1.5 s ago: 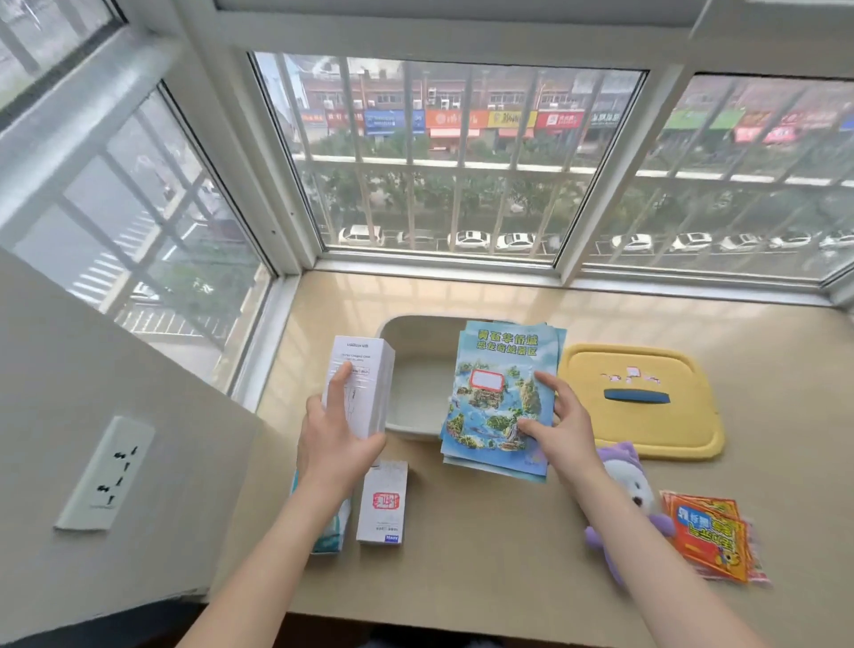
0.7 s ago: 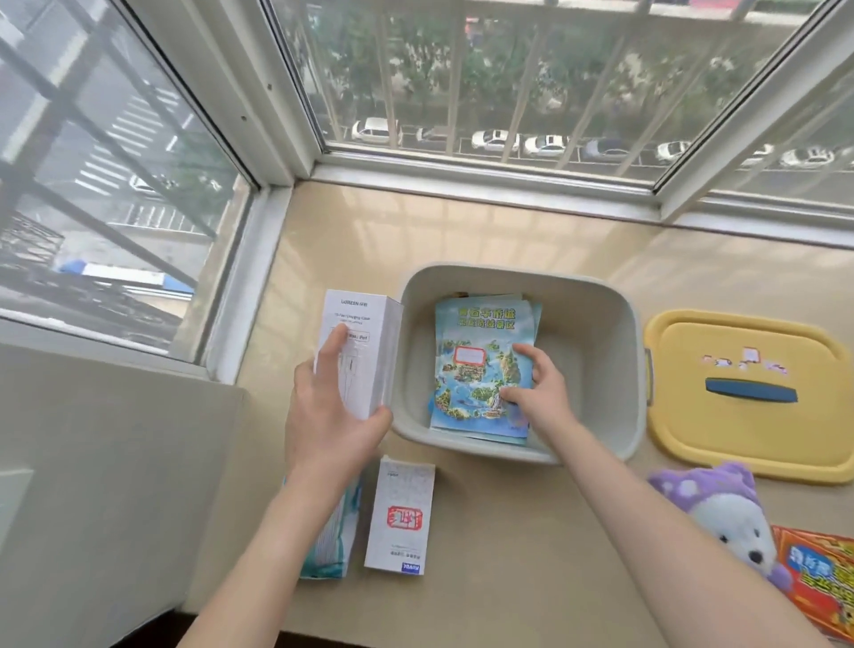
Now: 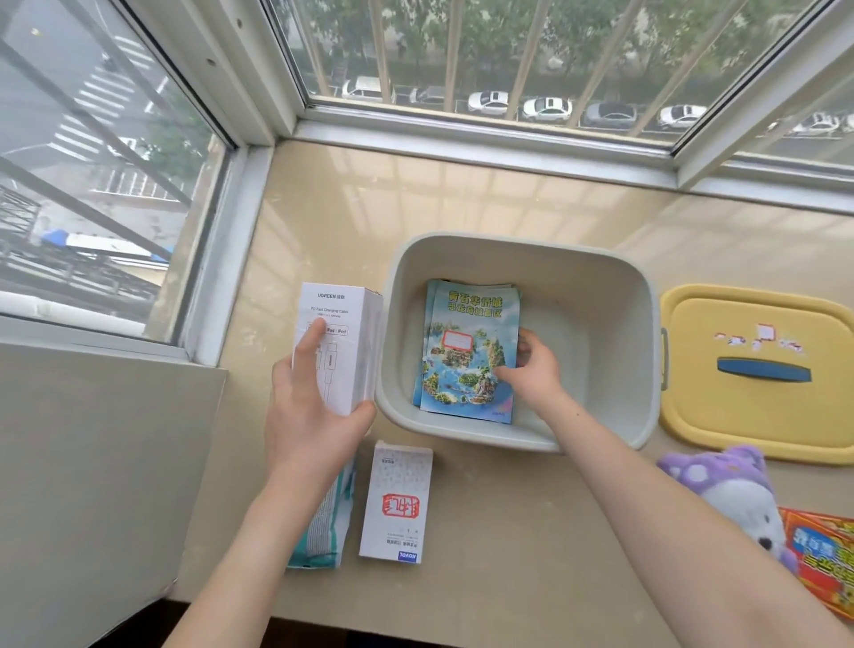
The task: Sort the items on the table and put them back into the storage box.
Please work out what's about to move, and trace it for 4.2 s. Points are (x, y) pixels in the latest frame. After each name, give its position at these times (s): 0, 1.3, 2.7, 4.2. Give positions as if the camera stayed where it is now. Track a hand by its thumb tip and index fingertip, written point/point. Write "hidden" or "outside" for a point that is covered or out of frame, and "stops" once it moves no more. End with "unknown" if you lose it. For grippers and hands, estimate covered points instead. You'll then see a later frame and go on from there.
stack of blue illustrated booklets: (468, 351) (468, 351) (492, 351) (492, 351)
long white cable boxes: (336, 353) (334, 356) (458, 328) (448, 321)
left hand: (366, 399)/(323, 320) (362, 400)/(317, 324) (484, 371)/(452, 299) (477, 352)/(431, 294)
right hand: (497, 374)/(508, 338) (508, 375)/(504, 331) (565, 328)/(572, 299) (554, 328)/(559, 303)

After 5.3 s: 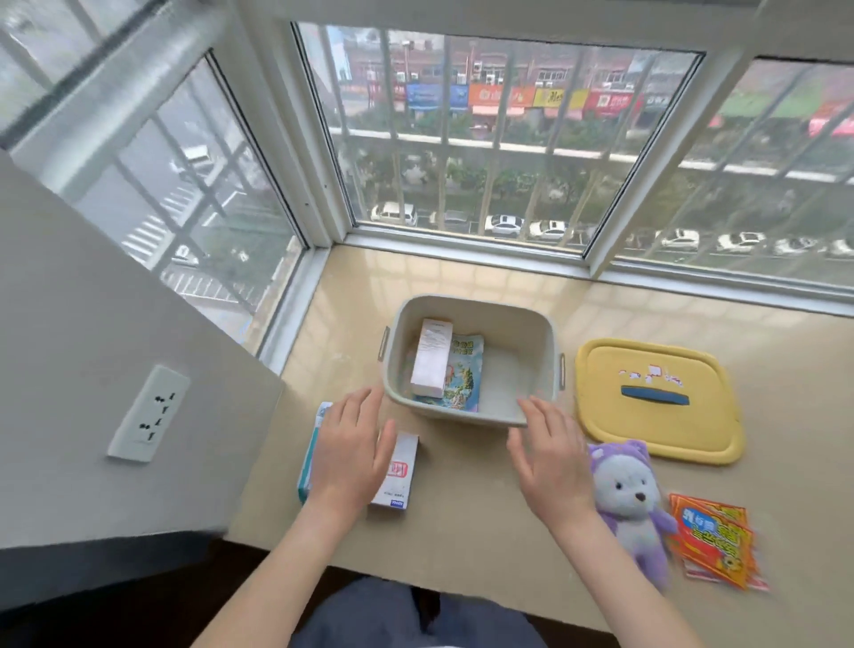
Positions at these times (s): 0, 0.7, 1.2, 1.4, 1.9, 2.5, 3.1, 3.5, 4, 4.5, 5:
white boxes with red logo: (396, 470) (396, 470) (396, 470) (396, 470) (392, 466) (394, 466) (406, 468) (412, 467) (412, 466) (428, 467) (508, 428)
white and teal wipe packs: (314, 452) (314, 452) (314, 452) (314, 452) (332, 452) (334, 452) (339, 457) (336, 458) (313, 452) (296, 454) (375, 429)
left hand: (386, 417)/(376, 391) (301, 504)/(277, 466) (268, 473)/(261, 433) (285, 463)/(274, 423) (344, 457)/(304, 423) (344, 460)/(316, 436) (342, 464)/(326, 451) (338, 463)/(318, 446) (314, 459)/(296, 432) (301, 462)/(288, 412) (383, 429)/(347, 371)
right hand: (518, 431)/(522, 406) (452, 493)/(462, 459) (393, 497)/(415, 470) (386, 486)/(412, 462) (367, 469)/(405, 441) (367, 475)/(404, 439) (385, 485)/(411, 443) (391, 483)/(415, 444) (385, 488)/(418, 439) (396, 488)/(444, 430) (474, 449)/(521, 393)

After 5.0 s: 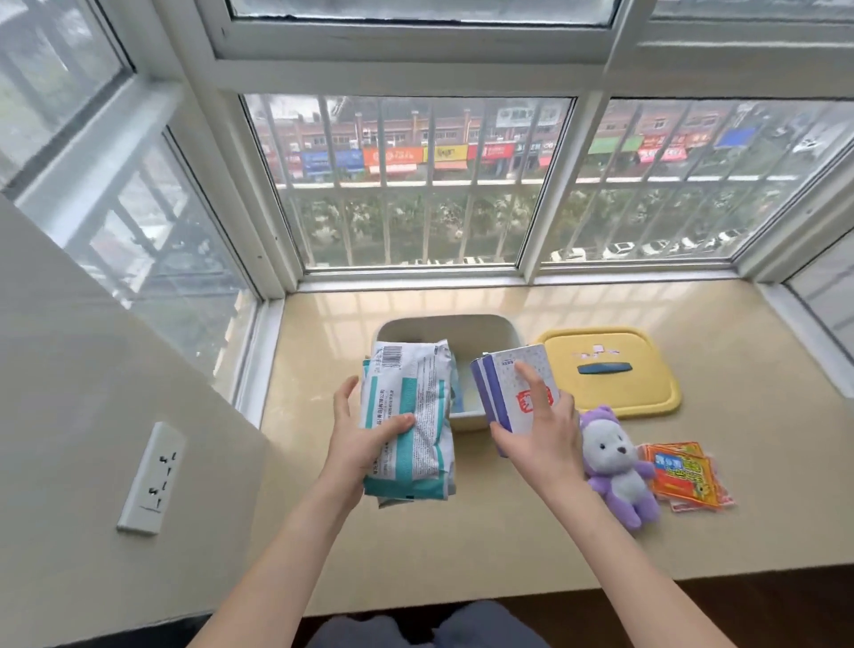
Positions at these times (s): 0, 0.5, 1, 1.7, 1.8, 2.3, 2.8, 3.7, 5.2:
white boxes with red logo: (519, 393) (507, 345) (460, 357) (449, 367) (449, 368) (440, 367) stops
white and teal wipe packs: (408, 421) (427, 381) (401, 361) (389, 374) (390, 374) (390, 372) (406, 352) (486, 362) (485, 369)
left hand: (415, 420)/(365, 380) (432, 379)/(388, 357) (408, 363)/(370, 343) (394, 374)/(361, 356) (394, 374)/(361, 356) (400, 371)/(362, 354) (410, 351)/(374, 329) (492, 360)/(461, 340) (482, 368)/(465, 340)
right hand: (493, 422)/(522, 361) (491, 365)/(522, 318) (445, 372)/(471, 339) (454, 367)/(462, 349) (458, 372)/(468, 355) (450, 367)/(459, 359) (498, 333)/(501, 324) (525, 336)/(529, 329) (525, 343)/(528, 335)

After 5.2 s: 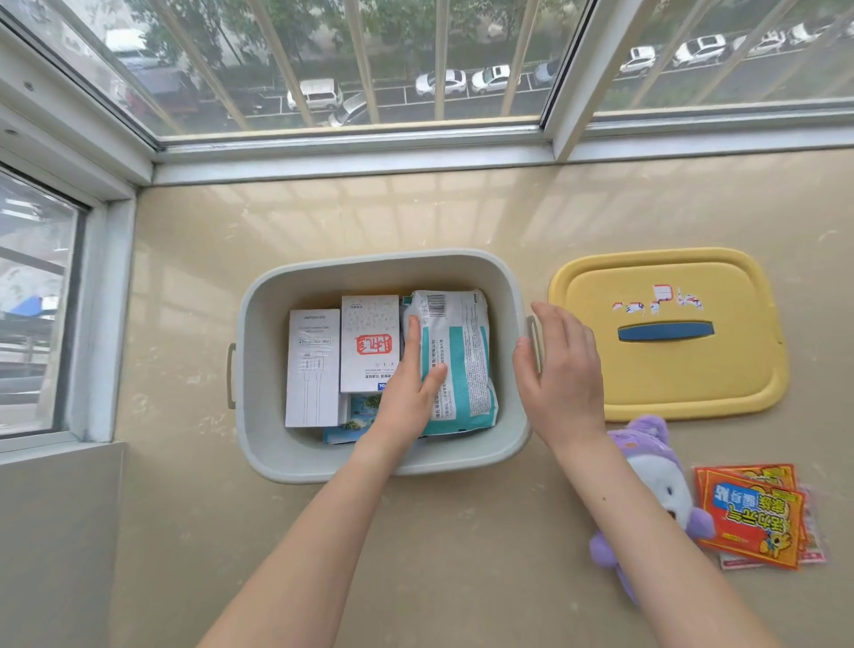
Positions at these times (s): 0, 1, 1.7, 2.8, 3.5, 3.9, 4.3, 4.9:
left hand: (445, 361)/(416, 309) (435, 363)/(409, 320) (440, 375)/(423, 329) (386, 391)/(384, 343) (335, 416)/(334, 358) (323, 389)/(316, 356) (249, 638)/(267, 538) outside
right hand: (525, 336)/(536, 309) (507, 357)/(524, 308) (519, 353)/(532, 310) (521, 355)/(533, 309) (523, 356)/(534, 311) (516, 347)/(530, 302) (537, 544)/(543, 459) outside

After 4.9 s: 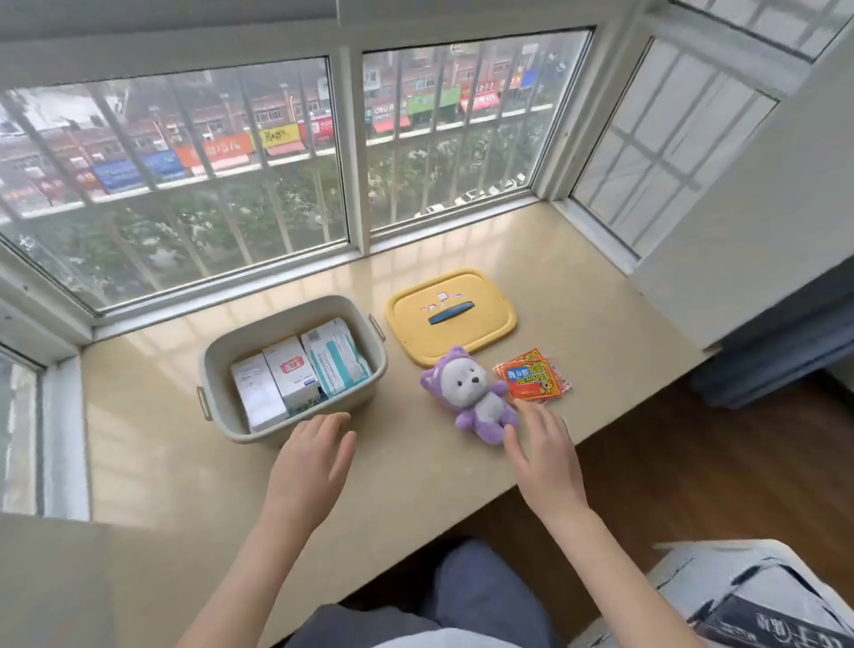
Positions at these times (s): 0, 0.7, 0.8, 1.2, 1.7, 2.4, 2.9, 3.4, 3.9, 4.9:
purple and white plush bear: (471, 395) (471, 395) (471, 395) (471, 393) (470, 393) (471, 392) (477, 388) (492, 393) (417, 454) (201, 458)
stack of orange packets: (531, 378) (531, 378) (531, 378) (527, 381) (534, 387) (542, 387) (547, 388) (555, 357) (520, 342) (370, 354)
left hand: (350, 433)/(346, 425) (531, 386)/(514, 386) (523, 393)/(505, 391) (496, 397)/(450, 392) (494, 404)/(452, 389) (496, 403)/(455, 389) (498, 397)/(457, 381) (519, 394)/(464, 392) (469, 449)/(375, 481) (218, 467)/(156, 466)
right hand: (510, 428)/(512, 408) (607, 344)/(598, 327) (588, 346)/(577, 327) (527, 377)/(515, 355) (539, 391)/(523, 363) (540, 391)/(530, 354) (556, 390)/(543, 371) (564, 358)/(557, 341) (526, 342)/(511, 311) (382, 354)/(387, 322)

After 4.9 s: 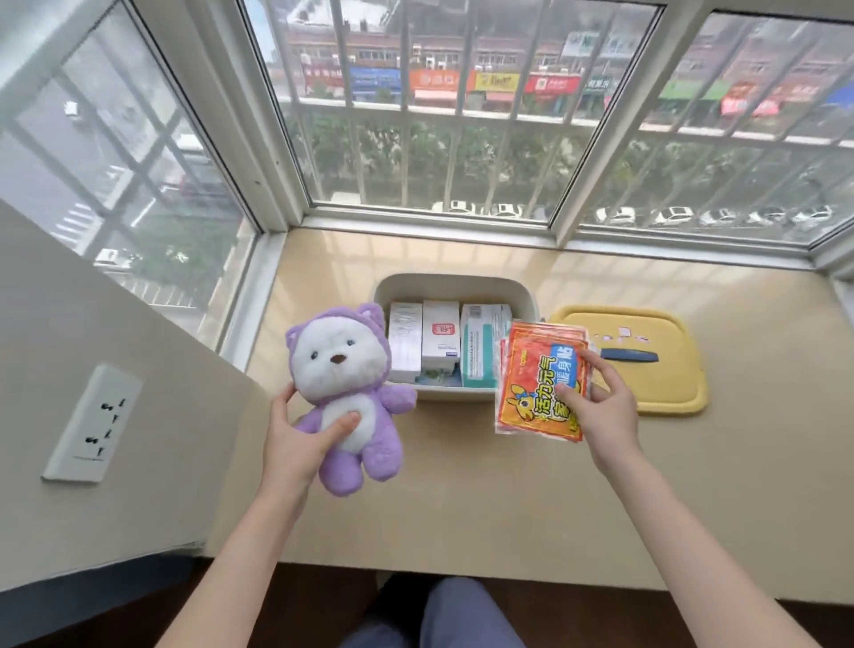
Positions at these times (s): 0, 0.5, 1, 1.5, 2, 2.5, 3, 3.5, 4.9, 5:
purple and white plush bear: (346, 394) (375, 341) (372, 326) (364, 334) (364, 334) (367, 332) (367, 334) (374, 329) (457, 321) (456, 321)
stack of orange packets: (543, 381) (509, 317) (462, 326) (443, 361) (443, 364) stops
left hand: (359, 419)/(310, 380) (388, 355)/(342, 331) (379, 343)/(342, 317) (372, 351)/(335, 326) (372, 353)/(335, 327) (375, 352)/(339, 321) (375, 355)/(338, 322) (382, 346)/(343, 315) (440, 335)/(409, 301) (446, 346)/(408, 309)
right hand: (556, 387)/(577, 353) (520, 325)/(530, 296) (473, 331)/(462, 306) (454, 366)/(425, 353) (448, 364)/(424, 355) (443, 363)/(431, 357) (442, 361)/(433, 362) (490, 317)/(490, 306) (530, 325)/(534, 305) (530, 324)/(534, 305)

